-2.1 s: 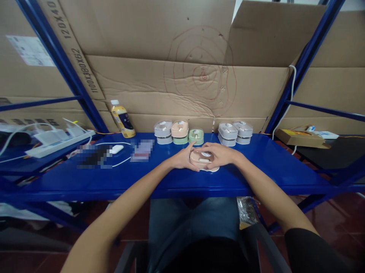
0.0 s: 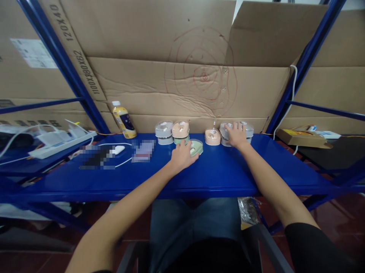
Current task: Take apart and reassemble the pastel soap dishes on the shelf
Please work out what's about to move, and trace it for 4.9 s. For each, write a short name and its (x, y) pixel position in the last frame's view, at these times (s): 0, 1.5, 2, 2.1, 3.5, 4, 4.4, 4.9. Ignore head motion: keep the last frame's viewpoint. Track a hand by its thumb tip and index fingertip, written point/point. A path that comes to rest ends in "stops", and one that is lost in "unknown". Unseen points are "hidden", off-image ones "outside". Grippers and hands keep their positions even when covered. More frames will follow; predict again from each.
green soap dish tray: (195, 149) (194, 146) (199, 155) (199, 155) (200, 159) (209, 127) (208, 131) (209, 132)
clear soap dish lid: (195, 145) (213, 136) (212, 135) (210, 136) (200, 155) (210, 123) (209, 126) (209, 126)
cream soap dish base: (197, 155) (203, 163) (203, 163) (203, 163) (204, 168) hidden hidden hidden
left hand: (198, 155)/(192, 146) (192, 151)/(192, 149) (198, 163)/(199, 154) (199, 164)/(200, 151) (199, 171)/(197, 142) (190, 150)/(187, 139) (190, 149)/(188, 140) (188, 135)/(187, 125)
right hand: (227, 142)/(226, 126) (213, 141)/(212, 136) (213, 139)/(211, 135) (211, 142)/(209, 136) (203, 169)/(194, 148) (206, 135)/(214, 122) (202, 130)/(210, 125) (207, 130)/(212, 126)

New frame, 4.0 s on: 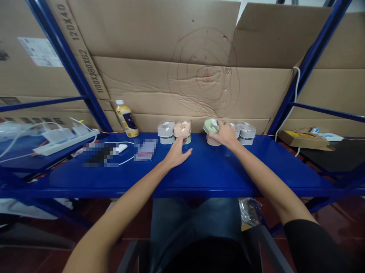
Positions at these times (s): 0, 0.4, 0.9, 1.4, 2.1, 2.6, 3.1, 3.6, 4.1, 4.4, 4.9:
pink soap dish tray: (182, 130) (182, 130) (184, 130) (186, 130) (204, 158) (204, 157) (197, 142) (203, 155) (202, 157) stops
clear soap dish lid: (182, 125) (182, 125) (184, 125) (186, 125) (204, 153) (207, 145) (228, 138) (225, 135) (202, 152) stops
left hand: (192, 149)/(189, 139) (192, 149)/(190, 140) (190, 134)/(189, 125) (189, 136)/(191, 127) (201, 170)/(209, 151) (201, 168)/(200, 140) (193, 148)/(195, 144) (200, 164)/(205, 154) (201, 167)/(197, 141) (203, 167)/(197, 143) (190, 164)/(195, 150)
right hand: (208, 135)/(216, 123) (204, 130)/(212, 125) (210, 130)/(214, 127) (220, 128)/(220, 128) (205, 168)/(200, 147) (209, 155)/(207, 142) (219, 135)/(219, 134) (216, 137)/(217, 131) (201, 163)/(199, 145) (201, 164)/(199, 145) (202, 161)/(200, 141)

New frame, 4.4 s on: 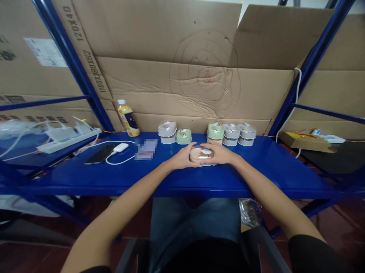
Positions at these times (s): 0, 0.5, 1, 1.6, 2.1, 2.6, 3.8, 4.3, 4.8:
pink soap dish tray: (202, 157) (200, 156) (202, 142) (200, 137) stops
clear soap dish lid: (202, 152) (200, 151) (202, 137) (200, 133) stops
green soap dish tray: (184, 138) (184, 138) (184, 138) (186, 137) (203, 160) (205, 155) (202, 155) (202, 156) (195, 157)
clear soap dish lid: (184, 133) (184, 133) (184, 133) (184, 134) (200, 156) (221, 137) (203, 149) (203, 152) (195, 153)
cream soap dish base: hidden hidden hidden hidden hidden (205, 163) (205, 163) (207, 165) (195, 166)
left hand: (202, 166)/(197, 143) (190, 163)/(195, 150) (200, 147)/(200, 141) (194, 153)/(190, 140) (199, 171)/(202, 155) (200, 163)/(201, 154) (200, 162)/(194, 143) (203, 165)/(199, 147) (190, 166)/(190, 153)
right hand: (201, 164)/(199, 145) (202, 161)/(200, 141) (216, 137)/(217, 134) (215, 139)/(215, 138) (202, 171)/(194, 147) (215, 144)/(218, 132) (206, 159)/(201, 142) (204, 163)/(196, 146) (203, 159)/(201, 143)

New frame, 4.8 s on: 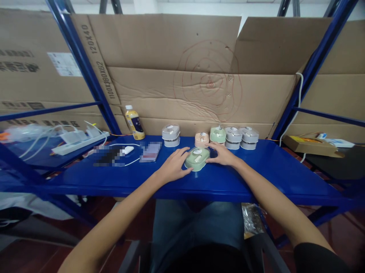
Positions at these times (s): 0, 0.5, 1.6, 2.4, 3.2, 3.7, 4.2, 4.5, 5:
green soap dish tray: (197, 160) (190, 145) hidden (187, 140) stops
clear soap dish lid: (197, 155) (190, 140) hidden (187, 135) stops
gray soap dish tray: (171, 134) (171, 134) (199, 145) (202, 158) (203, 158) (203, 159) (203, 159) (198, 148) (204, 134)
clear soap dish lid: (171, 129) (171, 129) (199, 140) (227, 140) (217, 144) (203, 155) (203, 155) (198, 144) (204, 129)
left hand: (192, 169)/(193, 156) (189, 151)/(187, 143) (197, 153)/(198, 137) (200, 165)/(203, 160) (200, 168)/(203, 149) (202, 171)/(200, 144) (202, 169)/(204, 147) (197, 155)/(192, 138) (209, 134)/(196, 127)
right hand: (206, 162)/(203, 146) (209, 150)/(209, 146) (207, 152)/(210, 134) (219, 142)/(220, 137) (212, 155)/(210, 139) (205, 167)/(198, 149) (204, 166)/(199, 149) (222, 133)/(219, 132) (237, 126)/(232, 132)

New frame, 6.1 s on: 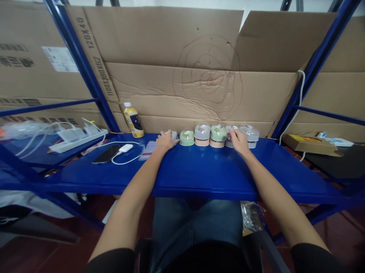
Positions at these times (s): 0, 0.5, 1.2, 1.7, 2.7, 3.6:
gray soap dish tray: (172, 138) (197, 149) (203, 160) (191, 140) (204, 157) (204, 158)
clear soap dish lid: (172, 133) (197, 146) (223, 142) (229, 138) (204, 153) (204, 154)
cream soap dish base: hidden (199, 159) (205, 165) (205, 165) (208, 167) (209, 168)
left hand: (178, 140)/(171, 133) (194, 156)/(196, 139) (202, 171)/(205, 158) (191, 144)/(191, 143) (205, 171)/(199, 139) (207, 172)/(202, 141)
right hand: (230, 130)/(227, 136) (209, 152)/(209, 138) (218, 145)/(216, 141) (221, 138)/(220, 136) (204, 167)/(197, 147) (205, 168)/(196, 148)

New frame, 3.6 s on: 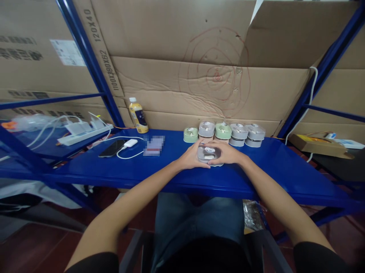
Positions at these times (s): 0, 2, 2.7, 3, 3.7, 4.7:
pink soap dish tray: (222, 140) (211, 140) (204, 140) stops
green soap dish tray: (223, 132) (212, 131) (205, 131) stops
clear soap dish lid: (223, 127) (212, 125) (205, 125) stops
pink soap dish tray: (205, 139) (196, 139) (191, 138) stops
green soap dish tray: (190, 136) (182, 138) (177, 138) (174, 137) stops
gray soap dish tray: (206, 130) (196, 130) (190, 129) stops
clear soap dish lid: (206, 124) (196, 124) (190, 124) stops
gray soap dish tray: (209, 155) (182, 129) (179, 128) (174, 129) stops
clear soap dish lid: (209, 151) (182, 123) (179, 122) (174, 123) stops
gray soap dish tray: (255, 133) (244, 133) (242, 128) (224, 132) (210, 154) (180, 147)
clear soap dish lid: (255, 127) (243, 127) (243, 125) (224, 127) (210, 151) (225, 152)
cream soap dish base: hidden hidden hidden hidden (212, 165) (202, 157)
gray soap dish: (238, 131) (228, 131) (221, 130) stops
gray soap dish: (237, 142) (227, 141) (220, 140) stops
gray soap dish: (254, 143) (243, 142) (237, 138) stops
left hand: (211, 169)/(206, 138) (178, 123)/(175, 123) (186, 126)/(182, 119) (205, 146)/(202, 130) (207, 166)/(208, 139) (180, 153)/(180, 142)

